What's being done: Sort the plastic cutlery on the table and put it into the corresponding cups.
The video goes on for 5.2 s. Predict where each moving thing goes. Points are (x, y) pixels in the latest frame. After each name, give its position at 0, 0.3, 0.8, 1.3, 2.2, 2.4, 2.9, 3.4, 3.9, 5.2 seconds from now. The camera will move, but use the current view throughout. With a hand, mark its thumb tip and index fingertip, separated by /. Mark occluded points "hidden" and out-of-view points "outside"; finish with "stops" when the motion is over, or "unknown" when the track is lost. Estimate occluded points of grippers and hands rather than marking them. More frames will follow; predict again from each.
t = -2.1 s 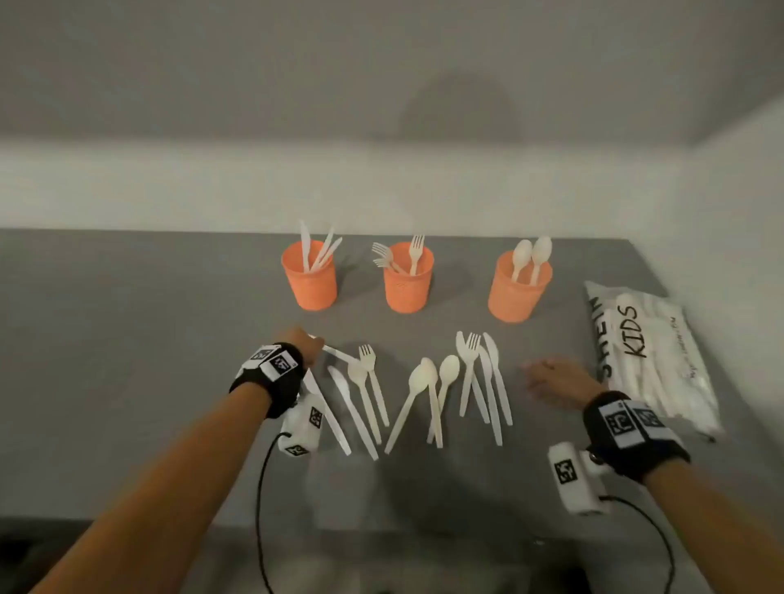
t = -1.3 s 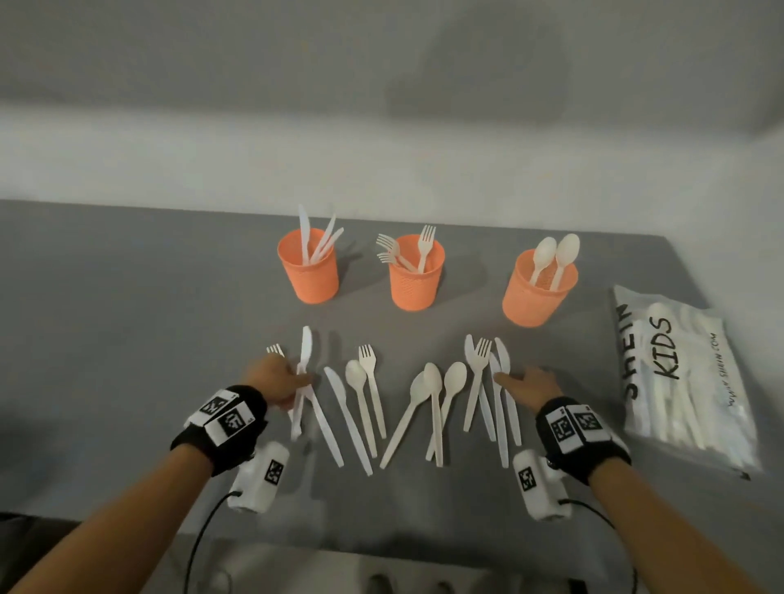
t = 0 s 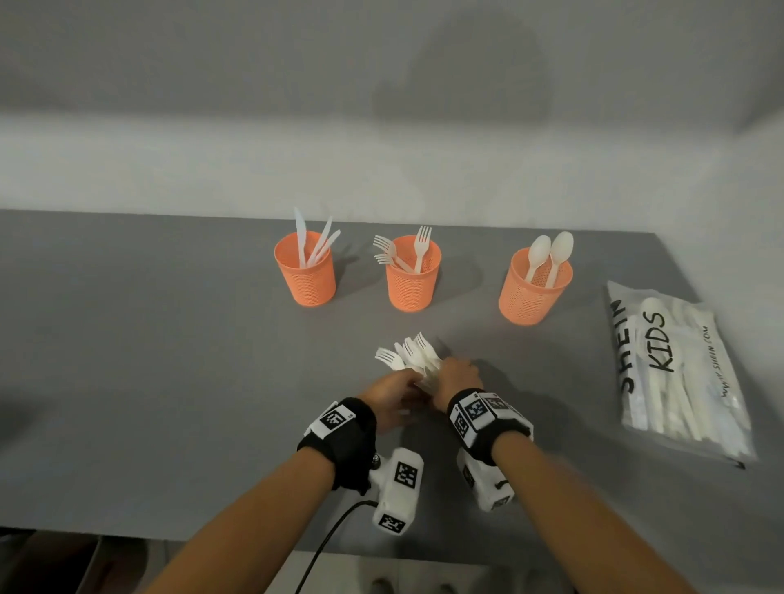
bunch of white plastic cutlery: (423, 374) (427, 378) (437, 381) (438, 326) (421, 312) (420, 316) (419, 317) (414, 314) (427, 318) (447, 297)
white plastic knives: hidden hidden hidden hidden hidden hidden hidden (394, 307) (408, 304) (281, 199)
left hand: (421, 383)/(427, 391) (425, 385)/(430, 395) (409, 390)/(423, 394) (390, 393)/(399, 403) (409, 363)/(423, 366) (398, 360)/(419, 373) (407, 338)/(428, 357) (391, 340)/(428, 344) (397, 316)/(394, 335) (259, 168)/(242, 139)
right hand: (440, 397)/(449, 371) (443, 399)/(443, 373) (448, 396)/(439, 367) (431, 348)/(427, 323) (390, 320)/(405, 290) (391, 319)/(405, 294) (384, 330)/(401, 316) (379, 330)/(402, 312) (394, 326)/(395, 325) (427, 323)/(425, 314)

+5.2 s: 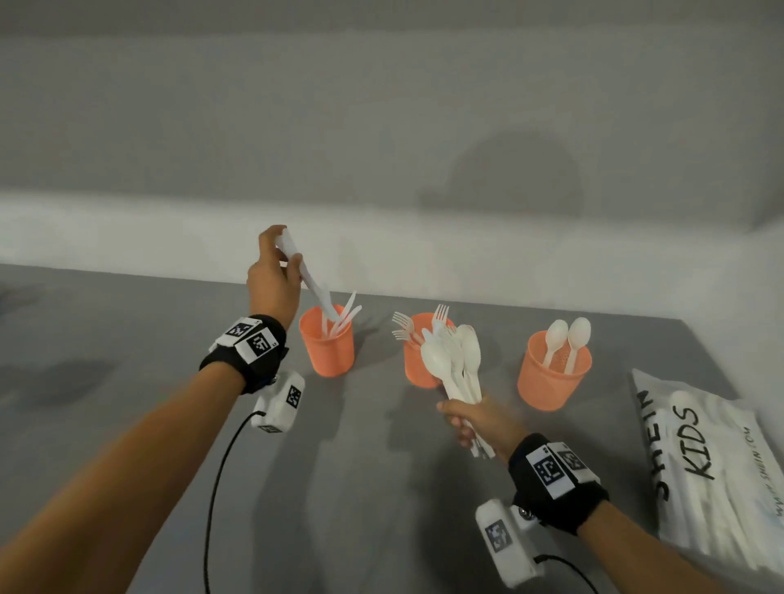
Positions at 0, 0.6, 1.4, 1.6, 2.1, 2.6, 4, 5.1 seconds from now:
bunch of white plastic cutlery: (459, 380) (455, 374) (453, 378) (457, 379) (452, 373) (452, 372) (459, 373) (491, 379)
white plastic knives: (309, 279) (329, 310) stops
white plastic knives: hidden (435, 361) (418, 376) (371, 327) (313, 297) (314, 312) stops
bunch of white plastic forks: hidden hidden hidden hidden (429, 350) (427, 348) (410, 356) (431, 337)
left hand: (292, 253)/(281, 228) (322, 293)/(310, 273) (405, 339)/(411, 341) (349, 294)/(338, 284) (309, 270)/(304, 248) (346, 298)/(345, 285) (401, 327)/(422, 341) (462, 319)/(460, 327)
right hand: (438, 405)/(437, 396) (433, 386)/(426, 383) (426, 368)/(412, 377) (427, 375)/(416, 375) (431, 368)/(428, 376) (432, 366)/(430, 374) (439, 366)/(426, 373) (497, 353)/(471, 379)

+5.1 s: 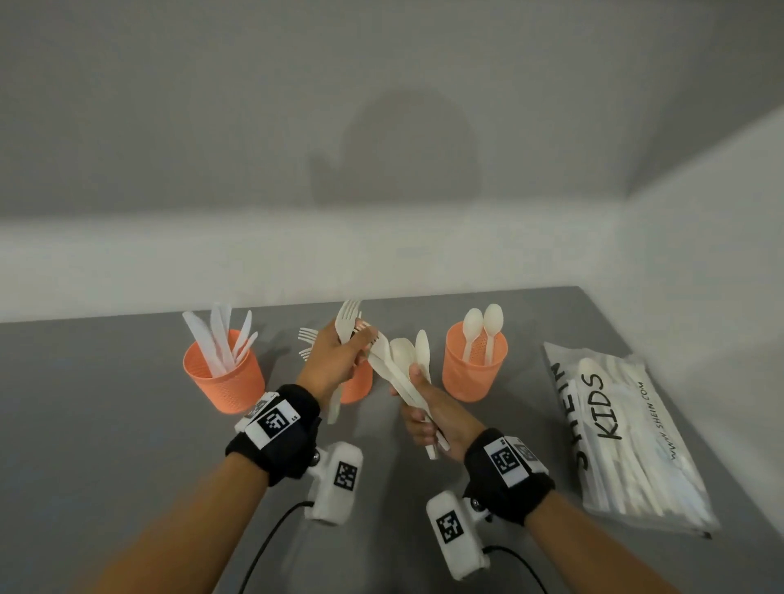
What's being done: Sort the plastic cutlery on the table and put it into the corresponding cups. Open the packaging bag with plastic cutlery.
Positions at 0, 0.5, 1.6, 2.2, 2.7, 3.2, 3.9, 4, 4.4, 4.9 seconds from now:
bunch of white plastic cutlery: (413, 386) (439, 388) (444, 407) (493, 300) (474, 325) (476, 328) stops
bunch of white plastic forks: (342, 353) (348, 340) (414, 354) (329, 280) (352, 328) (345, 331) (336, 336) stops
left hand: (372, 329)/(370, 339) (359, 306)/(360, 330) (437, 356)/(433, 359) (336, 259)/(344, 259) (355, 314)/(361, 307) (377, 312)/(350, 277) unknown
right hand: (414, 361)/(391, 393) (415, 375)/(431, 402) (420, 386)/(407, 378) (479, 289)/(488, 276) (472, 327)/(468, 301) (458, 310)/(471, 279) unknown

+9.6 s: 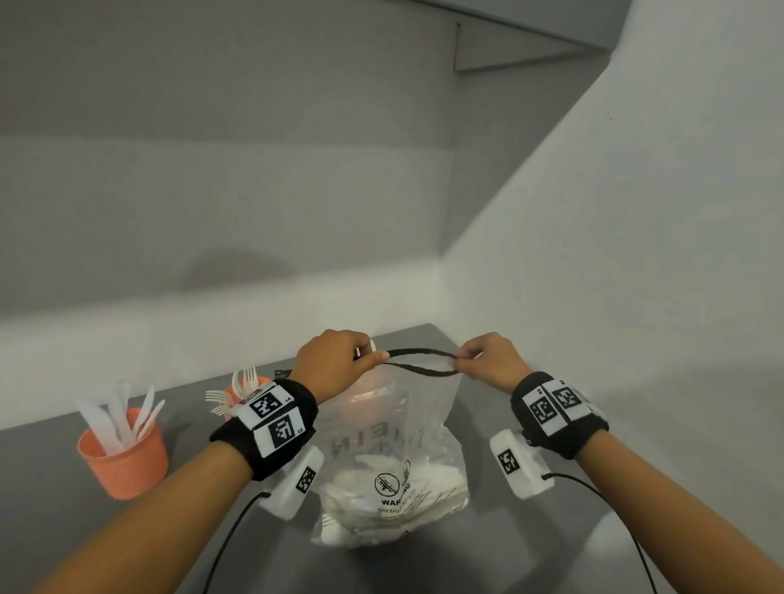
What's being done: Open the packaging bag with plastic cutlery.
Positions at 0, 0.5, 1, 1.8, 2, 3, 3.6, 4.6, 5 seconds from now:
clear SHEIN zip bag of cutlery: (390, 451) (394, 460) (388, 470) (396, 479) (399, 469) (402, 484) (392, 487) (389, 471) (385, 476)
left hand: (387, 347)/(365, 365) (332, 404)/(310, 414) (326, 394)/(329, 387) (339, 408)/(357, 413) (356, 418)/(359, 420) (368, 450)/(356, 443) (334, 427)/(342, 444) (336, 405)/(323, 435) (330, 487)/(323, 495)
right hand: (452, 362)/(453, 366) (466, 360)/(461, 349) (433, 420)/(445, 426) (421, 483)/(461, 497) (452, 428)/(447, 439) (465, 435)/(456, 438) (415, 454)/(433, 451) (429, 432)/(462, 460) (434, 451)/(424, 457)

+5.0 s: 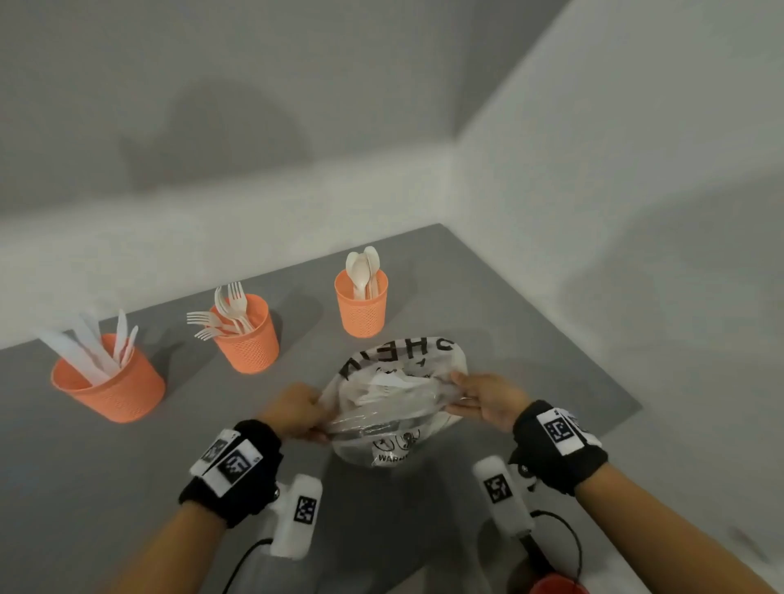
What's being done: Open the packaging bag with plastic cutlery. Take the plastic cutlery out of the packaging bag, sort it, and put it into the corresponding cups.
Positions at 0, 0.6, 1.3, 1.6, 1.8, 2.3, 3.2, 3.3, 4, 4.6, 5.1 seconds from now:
clear SHEIN zip bag of cutlery: (394, 400) (386, 398) (394, 402) (393, 411) (392, 407) (388, 412) (461, 367) (462, 363) (457, 368) (460, 377) (463, 380)
handful of white plastic cutlery: hidden hidden (390, 392) (391, 401) (388, 396) (388, 400) (444, 355) (445, 352) (443, 359) (457, 353) (457, 353)
left hand: (336, 411)/(329, 422) (320, 395)/(329, 392) (328, 368)/(330, 386) (329, 367)/(338, 383) (317, 352)/(326, 374) (344, 422)/(340, 378) (411, 360)/(418, 320) (414, 352)/(424, 312) (406, 367)/(410, 332) stops
right hand: (449, 373)/(438, 380) (461, 389)/(452, 395) (446, 353)/(436, 379) (438, 360)/(450, 391) (438, 357)/(441, 376) (443, 407)/(427, 371) (477, 385)/(463, 359) (471, 390)/(458, 350) (468, 380)/(463, 360) (461, 383)/(468, 368) (462, 376)/(466, 368)

